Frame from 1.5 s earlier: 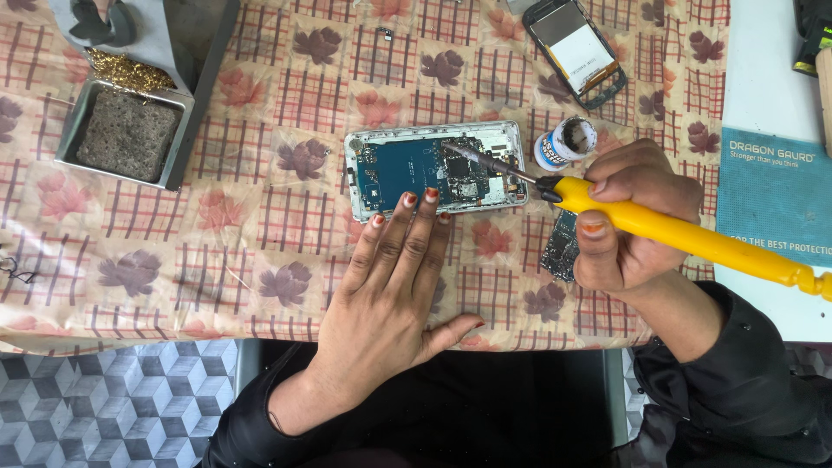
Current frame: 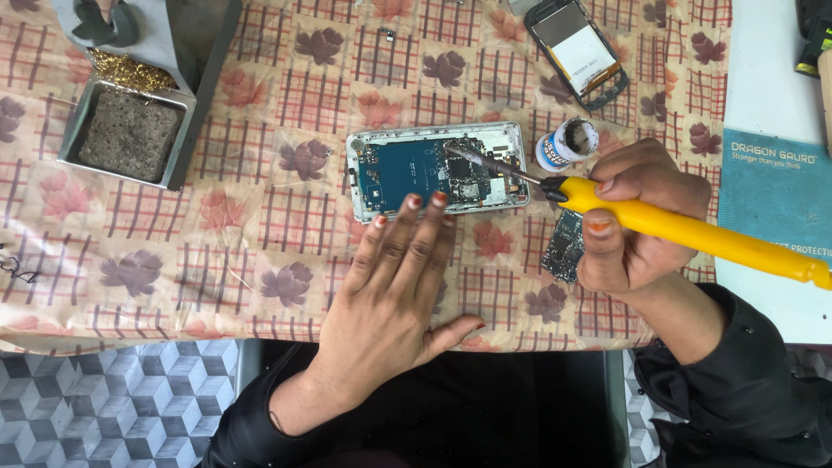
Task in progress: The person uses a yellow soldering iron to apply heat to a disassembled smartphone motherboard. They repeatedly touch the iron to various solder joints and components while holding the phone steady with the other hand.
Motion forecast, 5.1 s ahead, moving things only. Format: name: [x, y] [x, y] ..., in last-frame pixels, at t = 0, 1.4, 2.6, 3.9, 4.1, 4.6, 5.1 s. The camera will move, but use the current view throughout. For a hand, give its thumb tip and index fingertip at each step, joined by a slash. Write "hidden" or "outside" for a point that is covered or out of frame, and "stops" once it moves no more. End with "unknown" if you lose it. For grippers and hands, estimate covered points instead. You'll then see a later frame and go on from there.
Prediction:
left hand: [483, 322]/[442, 221] [495, 349]/[476, 245] [497, 350]/[465, 232] unknown

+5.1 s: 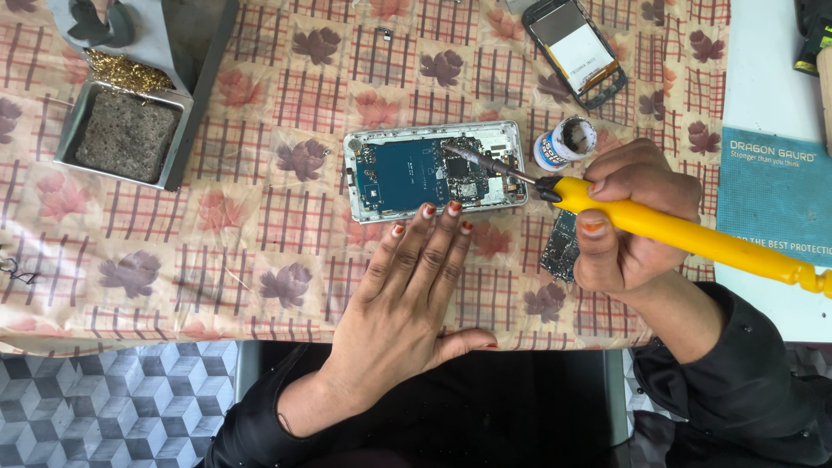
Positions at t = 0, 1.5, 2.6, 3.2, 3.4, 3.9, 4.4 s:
yellow soldering iron: [636, 218] [636, 218] [655, 212] stops
right hand: [582, 218]/[607, 184] [584, 218]/[617, 183] [611, 209]/[640, 176] [605, 205]/[635, 175] [603, 204]/[633, 175] stops

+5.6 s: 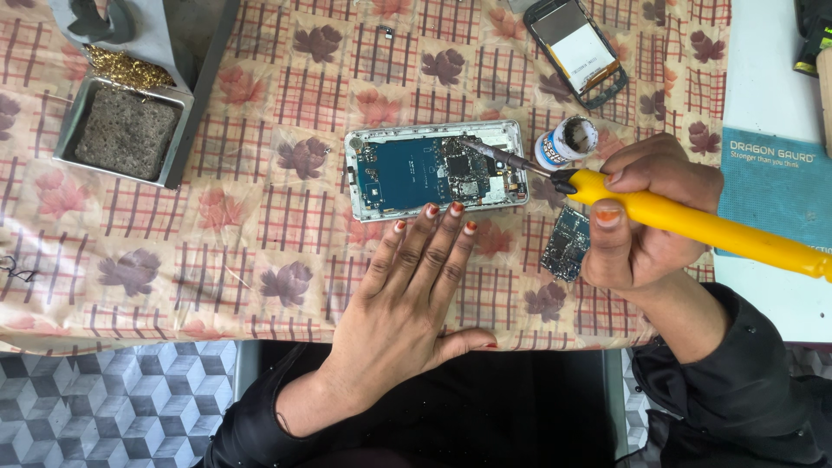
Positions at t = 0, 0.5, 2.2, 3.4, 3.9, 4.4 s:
yellow soldering iron: [654, 211] [654, 211] [668, 205] stops
right hand: [601, 202]/[630, 176] [600, 203]/[630, 177] [621, 202]/[651, 171] stops

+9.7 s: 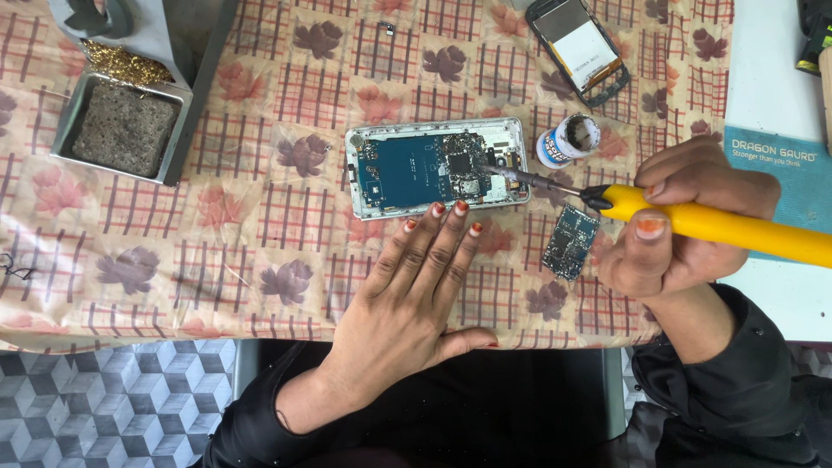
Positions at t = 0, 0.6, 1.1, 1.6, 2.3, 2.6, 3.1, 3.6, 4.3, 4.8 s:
yellow soldering iron: [686, 220] [684, 218] [685, 218] [686, 222] [689, 227] [688, 230] [701, 247] stops
opened white smartphone with blue motherboard: [437, 169] [437, 169] [437, 169] [437, 169] [434, 186] stops
left hand: [497, 346]/[469, 228] [496, 347]/[474, 230] [497, 343]/[475, 229] [499, 344]/[477, 229] [502, 339]/[464, 236] [501, 340]/[457, 232] [501, 340]/[461, 224] [500, 338]/[457, 222] [500, 326]/[445, 213] [499, 325]/[450, 215]
right hand: [651, 212]/[677, 187] [647, 216]/[671, 184] [643, 214]/[668, 186] [644, 222]/[671, 189] [652, 224]/[674, 196] [648, 226]/[673, 198] [671, 236]/[700, 213] [669, 245]/[696, 217] stops

